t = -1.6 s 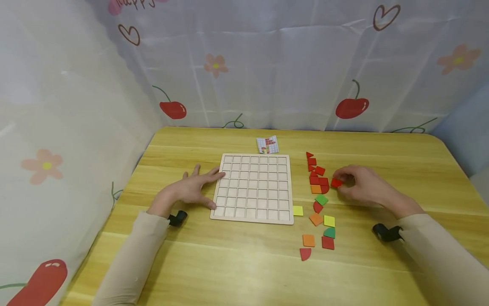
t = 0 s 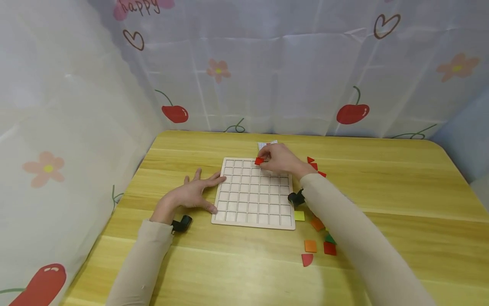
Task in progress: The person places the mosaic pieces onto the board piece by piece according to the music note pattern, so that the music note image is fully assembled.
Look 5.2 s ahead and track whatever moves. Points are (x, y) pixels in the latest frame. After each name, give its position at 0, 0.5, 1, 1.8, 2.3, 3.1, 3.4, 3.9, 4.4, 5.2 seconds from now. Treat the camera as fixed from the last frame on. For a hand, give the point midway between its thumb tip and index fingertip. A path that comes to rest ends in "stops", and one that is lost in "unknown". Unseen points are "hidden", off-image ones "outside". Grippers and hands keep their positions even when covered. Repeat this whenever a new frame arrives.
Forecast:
red triangle mosaic piece: (310, 160) (310, 160) (310, 160) (310, 160) (310, 160) (310, 160) (312, 160) (320, 161) (314, 158) (277, 158)
right hand: (261, 163) (259, 165) (260, 163) (261, 166) (270, 164) (314, 158) (314, 160) (321, 161) (314, 158) (277, 159)

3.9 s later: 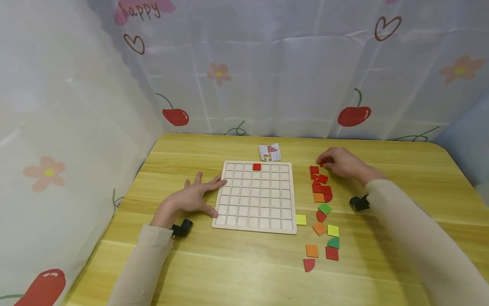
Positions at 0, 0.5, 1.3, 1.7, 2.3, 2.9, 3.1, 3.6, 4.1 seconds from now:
red triangle mosaic piece: (322, 164) (315, 160) (277, 161) (266, 166) stops
right hand: (323, 164) (315, 161) (278, 161) (267, 166) (265, 168) (274, 164) (285, 164) (275, 173) (270, 173)

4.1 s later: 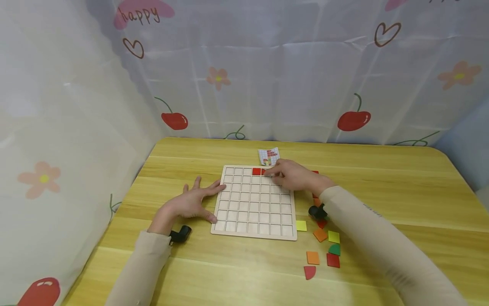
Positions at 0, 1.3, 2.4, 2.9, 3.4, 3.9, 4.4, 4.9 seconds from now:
red square mosaic piece: (316, 173) (322, 175) (319, 171) (295, 168) (274, 169) (260, 174) (260, 176) (255, 180)
right hand: (270, 177) (321, 174) (321, 171) (297, 170) (275, 172) (263, 174) (262, 176) (258, 180)

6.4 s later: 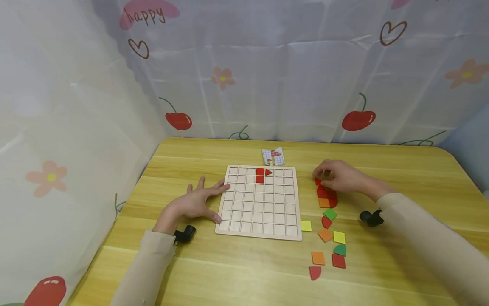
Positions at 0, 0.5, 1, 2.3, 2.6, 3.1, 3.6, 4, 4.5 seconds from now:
red square mosaic piece: hidden (329, 186) (329, 183) (281, 173) (273, 178) (270, 180) stops
right hand: (320, 181) (331, 187) (330, 184) (283, 174) (276, 178) (274, 181) (272, 180) (288, 174) (317, 179)

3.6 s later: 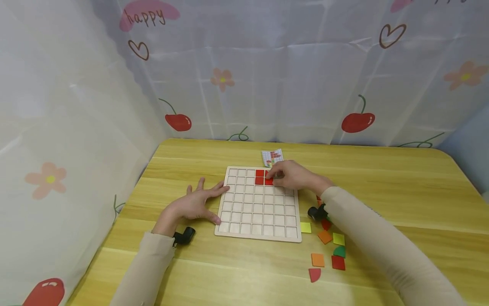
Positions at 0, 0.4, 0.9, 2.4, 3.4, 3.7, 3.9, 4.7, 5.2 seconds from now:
red triangle mosaic piece: hidden hidden hidden (334, 183) (333, 185) (331, 185) (330, 184) (310, 178) (290, 179)
right hand: (272, 181) (287, 175) (316, 181) (334, 184) (335, 186) (334, 187) (332, 185) (311, 178) (292, 181)

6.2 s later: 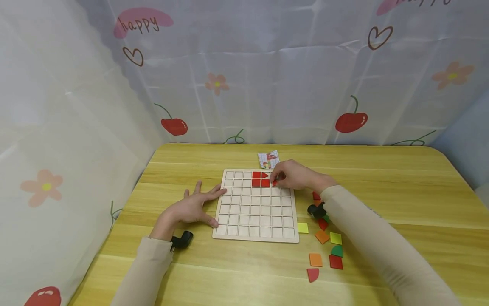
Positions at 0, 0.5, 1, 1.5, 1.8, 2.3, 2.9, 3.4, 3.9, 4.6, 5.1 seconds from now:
red square mosaic piece: (327, 197) (327, 197) (327, 197) (327, 197) (327, 197) (327, 197) (329, 196) (332, 196) (333, 197) (330, 190) (313, 187)
right hand: (276, 184) (274, 184) (276, 184) (292, 185) (304, 188) (321, 194) (331, 197) (336, 200) (336, 200) (333, 193) (316, 189)

